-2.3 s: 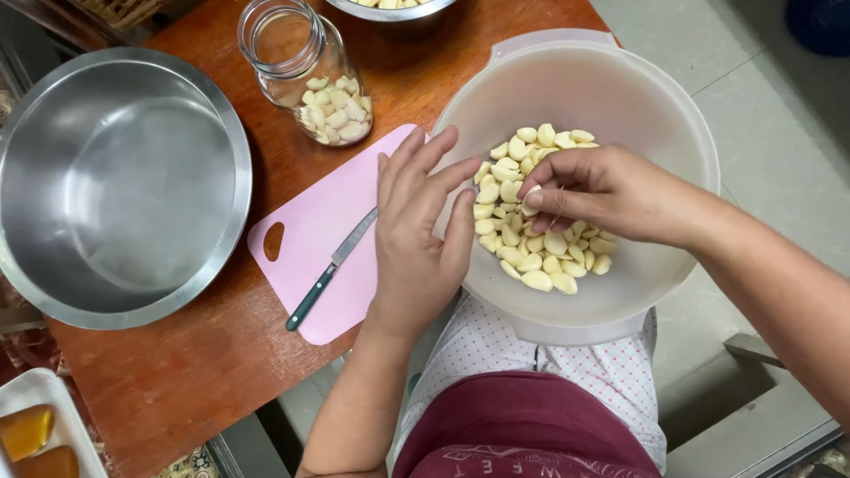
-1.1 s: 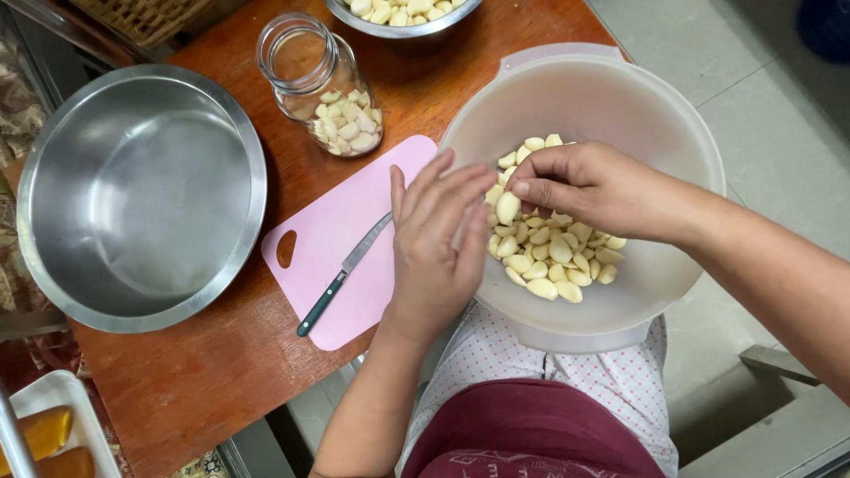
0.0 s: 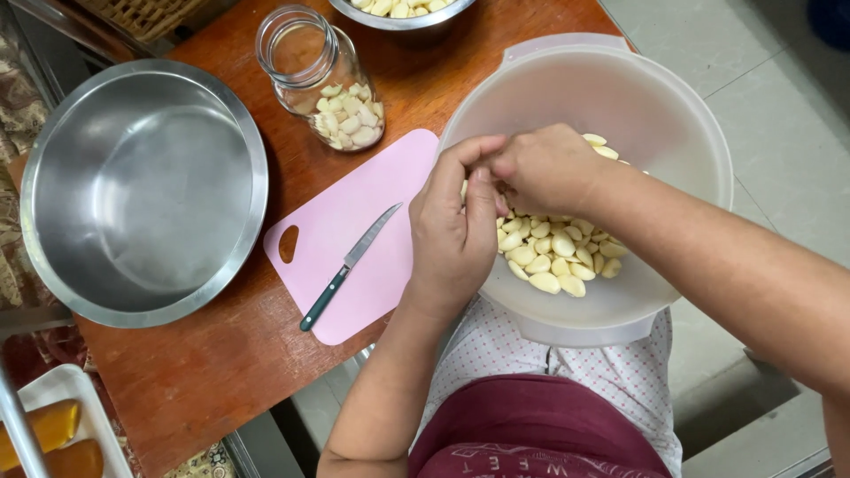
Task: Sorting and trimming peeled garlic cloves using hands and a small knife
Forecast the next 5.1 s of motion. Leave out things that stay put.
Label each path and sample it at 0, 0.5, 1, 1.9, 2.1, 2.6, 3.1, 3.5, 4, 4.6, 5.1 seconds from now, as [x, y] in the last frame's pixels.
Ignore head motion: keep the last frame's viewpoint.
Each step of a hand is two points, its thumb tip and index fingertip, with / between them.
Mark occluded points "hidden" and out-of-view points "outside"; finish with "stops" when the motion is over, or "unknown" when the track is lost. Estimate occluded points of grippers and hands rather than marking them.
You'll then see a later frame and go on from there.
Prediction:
peeled garlic clove: hidden hidden hidden hidden hidden hidden hidden hidden [545, 177] [549, 195] [543, 202]
left hand: [470, 170]/[495, 141] [477, 169]/[508, 143] [482, 169]/[510, 145] [515, 182]/[530, 171] [506, 179]/[532, 174] [521, 195]/[536, 192] [517, 184]/[530, 176] [518, 185]/[531, 179] [514, 186]/[526, 169] [534, 201]/[537, 192] [539, 212]/[534, 191]
right hand: [510, 195]/[513, 185] [513, 207]/[519, 191] [506, 217]/[513, 194] [545, 210]/[537, 186] [533, 214]/[535, 182] [540, 157]/[526, 152] [520, 187]/[515, 183] [523, 196]/[528, 197] [567, 176]/[552, 159] [559, 209]/[552, 180] [556, 219]/[552, 191]

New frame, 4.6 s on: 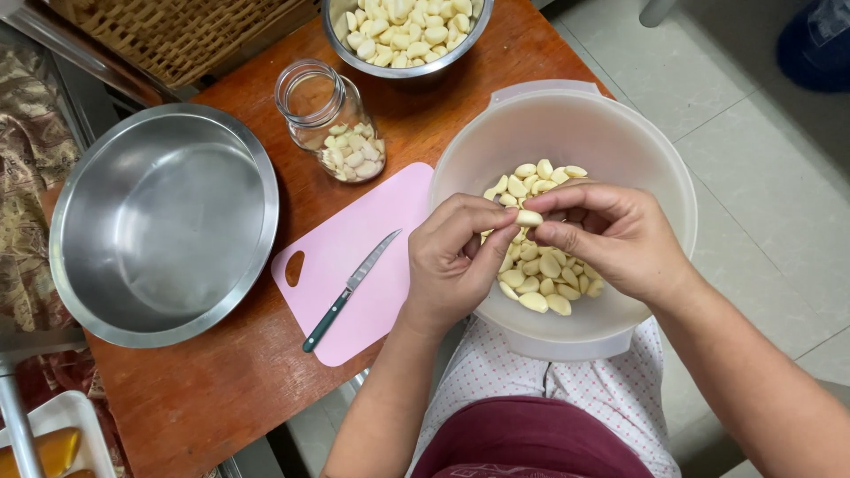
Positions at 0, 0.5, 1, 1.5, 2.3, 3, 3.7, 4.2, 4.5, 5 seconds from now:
translucent plastic bowl: [563, 218] [563, 218] [563, 218] [563, 218] [563, 218] [584, 231] outside [528, 30] [477, 53] [477, 39]
small steel bowl of garlic: [408, 24] [408, 24] [408, 24] [408, 24] [408, 24] [408, 24] [507, 108] [537, 193] stops
left hand: [514, 223]/[515, 215] [519, 233]/[513, 214] [513, 224]/[516, 217] [502, 215]/[504, 212] [507, 236]/[513, 230] [430, 92]/[440, 105] [465, 181]/[468, 162] [486, 252]/[494, 237] [329, 201]/[333, 155] [281, 73]/[297, 54]
right hand: [539, 231]/[532, 206] [538, 241]/[534, 216] [539, 243]/[534, 218] [547, 233]/[532, 205] [554, 256]/[533, 217] [667, 277]/[656, 218] [823, 64]/[765, 20] [601, 35]/[576, 33] [541, 36]/[518, 59] [530, 267]/[524, 238]

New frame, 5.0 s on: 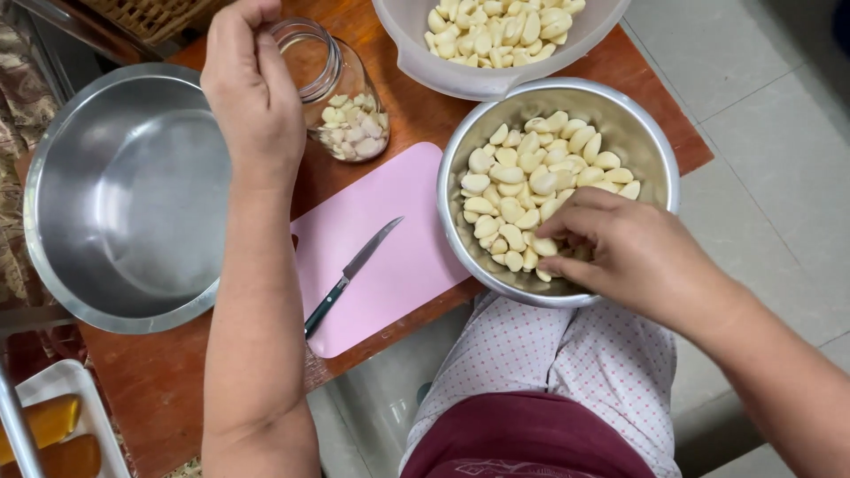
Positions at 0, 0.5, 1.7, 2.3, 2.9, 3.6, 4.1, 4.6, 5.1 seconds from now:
plump peeled garlic clove: [545, 246] [566, 234] [552, 258] [551, 272] [565, 260] [568, 271] [569, 268] [569, 272] [575, 278]
left hand: [257, 35]/[276, 10] [387, 140]/[408, 117] [537, 261]/[538, 243] [548, 276]/[537, 265] [527, 262]/[548, 249] [555, 282]/[553, 271] [556, 290]/[561, 288] [551, 292]/[553, 290] [557, 294]/[561, 288]
right hand: [545, 273]/[540, 239] [586, 242]/[563, 220] [562, 268]/[563, 248] [558, 285]/[567, 263] [585, 257]/[551, 232] [562, 290]/[572, 244] [580, 284]/[563, 240] [594, 276]/[550, 247] [575, 301]/[577, 248]

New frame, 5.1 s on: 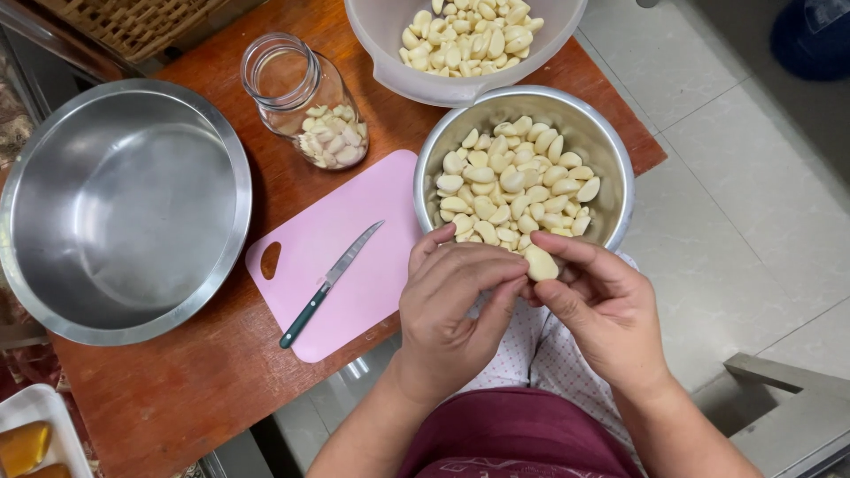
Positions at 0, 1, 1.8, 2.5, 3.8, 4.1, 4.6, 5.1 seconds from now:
plump peeled garlic clove: [541, 263] [545, 271] [543, 273] [547, 275] [543, 282] [540, 281] [542, 274] [539, 266]
left hand: [523, 275]/[526, 269] [521, 277]/[534, 272] [519, 283]/[536, 281] [521, 291]/[533, 292] [526, 280]/[526, 275] [519, 277]/[518, 280] [467, 285]/[485, 295] [389, 244]/[406, 246]
right hand: [544, 287]/[544, 239] [536, 291]/[546, 248] [535, 295]/[545, 249] [544, 301]/[546, 252] [534, 300]/[546, 272] [536, 296]/[543, 266] [540, 295]/[542, 258] [468, 210]/[467, 204]

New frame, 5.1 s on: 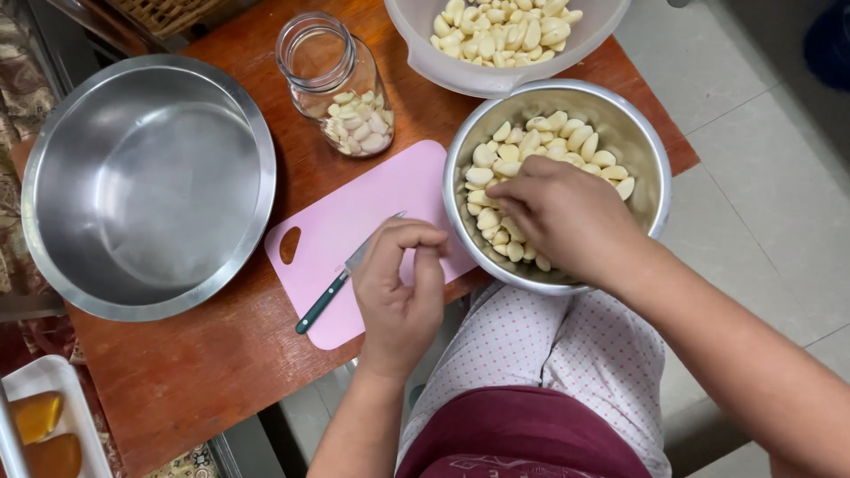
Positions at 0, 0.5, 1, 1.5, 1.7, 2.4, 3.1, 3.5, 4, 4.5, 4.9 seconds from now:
small green-handled knife: [347, 272] [347, 272] [347, 272] [347, 272] [347, 272] [347, 272] [347, 272] [347, 272] [349, 262] [398, 301] [402, 307]
plump peeled garlic clove: [576, 264] [574, 255] [572, 246] [576, 269] [572, 277] [556, 292] [550, 303] [542, 303] hidden hidden hidden
peeled garlic clove: hidden [490, 207] [509, 248] [500, 260] [500, 264] [488, 282] [483, 284] [476, 284] [409, 269] [424, 254] [425, 253]
left hand: [425, 233]/[443, 235] [414, 240]/[436, 246] [503, 248]/[500, 228] [484, 260]/[485, 243] [485, 263]/[492, 242] [473, 285]/[473, 267] [464, 294]/[460, 283] [457, 285]/[454, 280] [343, 294]/[344, 274] [394, 354]/[390, 302] [398, 361]/[395, 308]
right hand: [500, 203]/[498, 197] [500, 211]/[489, 209] [514, 256]/[506, 232] [509, 290]/[516, 241] [505, 289]/[513, 248] [489, 307]/[509, 242] [482, 301]/[491, 264] [472, 301]/[485, 264] [412, 281]/[410, 264] [425, 272]/[424, 258] [427, 269]/[426, 254]

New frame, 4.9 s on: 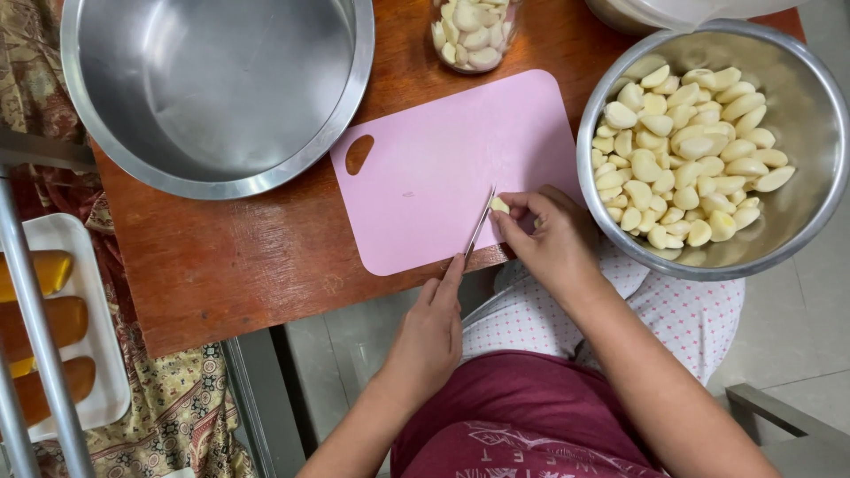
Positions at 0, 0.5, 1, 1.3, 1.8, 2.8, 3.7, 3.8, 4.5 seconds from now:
small green-handled knife: [466, 256] [467, 255] [458, 249] [415, 253] [340, 262] [427, 182] stops
peeled garlic clove: [499, 204] [499, 205] [505, 205] [506, 213] [531, 266] hidden hidden hidden hidden
peeled garlic clove: hidden hidden hidden hidden hidden [660, 175] [701, 184] [705, 183] hidden
left hand: [451, 311]/[459, 256] [457, 318]/[460, 259] [435, 310]/[455, 254] [402, 296]/[409, 249] [338, 287]/[328, 246] [416, 214]/[429, 189] stops
right hand: [496, 222]/[500, 206] [498, 217]/[497, 200] [502, 216]/[503, 204] [495, 230]/[501, 211] [509, 272]/[498, 279] [660, 187]/[662, 155] [716, 201]/[692, 152] [731, 190]/[700, 151] [689, 123]/[680, 95]

